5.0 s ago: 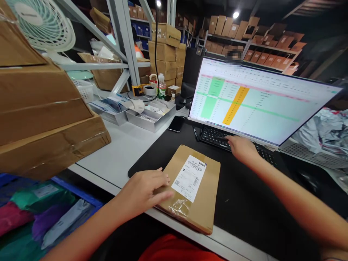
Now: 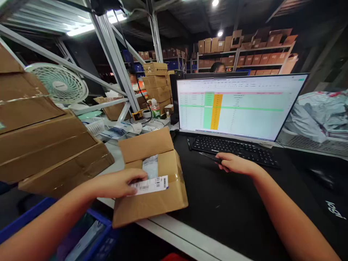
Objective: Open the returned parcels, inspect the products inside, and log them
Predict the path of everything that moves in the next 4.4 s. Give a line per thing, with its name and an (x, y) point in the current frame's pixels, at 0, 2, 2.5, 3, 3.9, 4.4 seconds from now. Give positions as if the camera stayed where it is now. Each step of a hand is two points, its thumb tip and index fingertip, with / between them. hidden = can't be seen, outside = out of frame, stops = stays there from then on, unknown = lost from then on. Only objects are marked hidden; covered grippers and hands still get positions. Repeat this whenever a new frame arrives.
brown cardboard parcel with shipping label: (151, 183) (152, 200) (150, 214) (157, 214) (128, 229) (145, 218)
slim black utility knife: (213, 159) (219, 176) (219, 176) (219, 176) hidden hidden
white foam wrapping bag: (151, 166) (142, 205) (142, 205) (142, 205) (131, 205) (155, 218)
left hand: (137, 192)/(143, 189) (128, 219)/(120, 232) outside/(130, 245) (135, 205)/(137, 182) (108, 218)/(114, 162) (133, 242)/(133, 234)
right hand: (222, 165)/(218, 168) (170, 190)/(163, 180) (186, 181)/(192, 189) (186, 201)/(182, 200) (131, 219)/(125, 199) (159, 182)/(163, 179)

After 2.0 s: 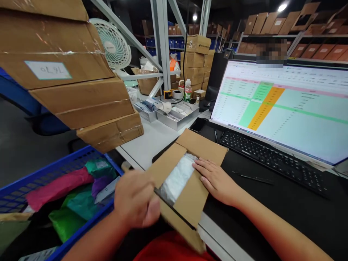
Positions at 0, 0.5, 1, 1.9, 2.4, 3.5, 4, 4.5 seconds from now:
brown cardboard parcel with shipping label: (182, 181) (182, 193) (186, 193) (170, 200) (179, 195) (148, 150) (151, 138) (151, 138)
white foam wrapping bag: (178, 178) (178, 178) (178, 178) (172, 181) (185, 198) (158, 137) (155, 132) (155, 132)
clear oval beauty pouch with blue trim: hidden hidden hidden hidden (180, 170) (259, 168) (266, 179) (245, 175)
left hand: (164, 193)/(152, 200) (145, 231)/(157, 212) (163, 179)/(166, 158) (147, 185)/(157, 135) (165, 214)/(164, 206) (143, 161)/(138, 155) (182, 166)/(181, 145) (243, 162)/(234, 152)
right hand: (199, 178)/(191, 166) (224, 176)/(227, 187) (215, 194)/(211, 192) (180, 200)/(172, 177) (189, 166)/(192, 164) (282, 159)/(285, 155) (273, 172)/(287, 151) (274, 175)/(262, 161)

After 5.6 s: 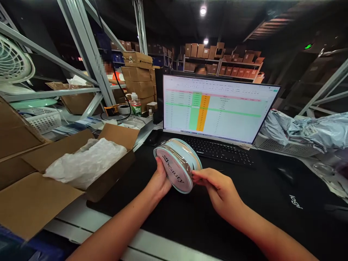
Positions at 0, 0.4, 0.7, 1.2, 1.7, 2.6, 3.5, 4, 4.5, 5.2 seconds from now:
clear oval beauty pouch with blue trim: (177, 165) (178, 164) (174, 164) (166, 160) (167, 159) (160, 157) (161, 156) hidden hidden (169, 160)
beige adhesive bra cups: (184, 157) (180, 160) (175, 160) (169, 159) (175, 160) (184, 153) (185, 155) (185, 159) (186, 158) (186, 161)
left hand: (159, 154)/(176, 152) (168, 169)/(176, 155) (170, 171)/(166, 156) (170, 168)/(165, 155) (176, 173)/(152, 156) (151, 153)/(159, 152) (152, 152)/(163, 150) unknown
right hand: (208, 180)/(193, 172) (204, 179)/(189, 178) (196, 184)/(183, 182) (177, 161)/(179, 159) (176, 168)/(187, 174) (191, 160)/(197, 168) (193, 160)/(202, 163) (192, 164)/(189, 150) (194, 160)/(190, 150) (200, 160)/(191, 158)

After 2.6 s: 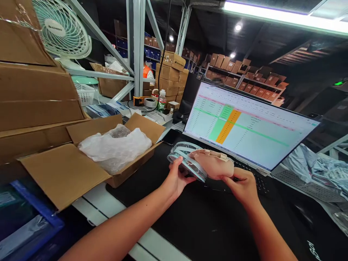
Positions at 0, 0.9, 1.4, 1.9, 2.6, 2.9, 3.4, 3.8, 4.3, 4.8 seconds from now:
clear oval beauty pouch with blue trim: (188, 161) (191, 161) hidden hidden (197, 167) (201, 172) (201, 176) (201, 176) (202, 181) (202, 183)
beige adhesive bra cups: (214, 164) (215, 166) (224, 173) (225, 172) (224, 175) (227, 179) (226, 182) (226, 182) (230, 189) (230, 189)
right hand: (221, 174)/(225, 183) (225, 175)/(233, 180) (229, 179)/(234, 165) (231, 176)/(234, 166) (236, 177)/(234, 174) (239, 171)/(235, 171) (236, 171)/(234, 171) (235, 173)/(232, 172) (234, 176)/(236, 175) (238, 178)/(238, 178)

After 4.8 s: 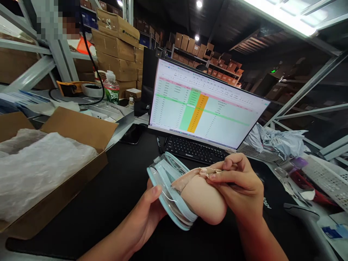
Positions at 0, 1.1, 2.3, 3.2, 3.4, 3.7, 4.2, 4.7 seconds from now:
clear oval beauty pouch with blue trim: (172, 190) (158, 169) (157, 163) (166, 160) (161, 161) (149, 153) (151, 153) (153, 154)
beige adhesive bra cups: (202, 195) (173, 172) (166, 161) (171, 146) hidden hidden hidden hidden
left hand: (157, 183)/(168, 169) (160, 168)/(152, 161) (136, 158)/(152, 156) (162, 180)/(158, 156) (159, 170)/(152, 157) (149, 161)/(145, 151) (152, 163)/(150, 156) (159, 167)/(151, 155)
right hand: (210, 177)/(210, 178) (190, 188)/(173, 176) (180, 187)/(174, 169) (185, 181)/(191, 169) (190, 170)/(192, 164) (169, 186)/(174, 184) (179, 174)/(177, 177) (196, 162)/(190, 164)

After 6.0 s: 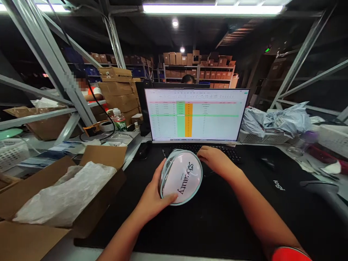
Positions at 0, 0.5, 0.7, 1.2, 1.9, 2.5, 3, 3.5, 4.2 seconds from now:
clear oval beauty pouch with blue trim: (181, 177) (209, 212) (207, 206) stops
left hand: (175, 193)/(165, 161) (198, 238)/(202, 211) (188, 185)/(188, 173) (187, 158)/(182, 151) (185, 161)/(182, 153) stops
right hand: (201, 157)/(199, 158) (263, 161)/(266, 154) (263, 162)/(265, 155) (262, 161)/(263, 156) (262, 161)/(263, 156) (262, 165)/(260, 157) (262, 164)/(261, 158) unknown

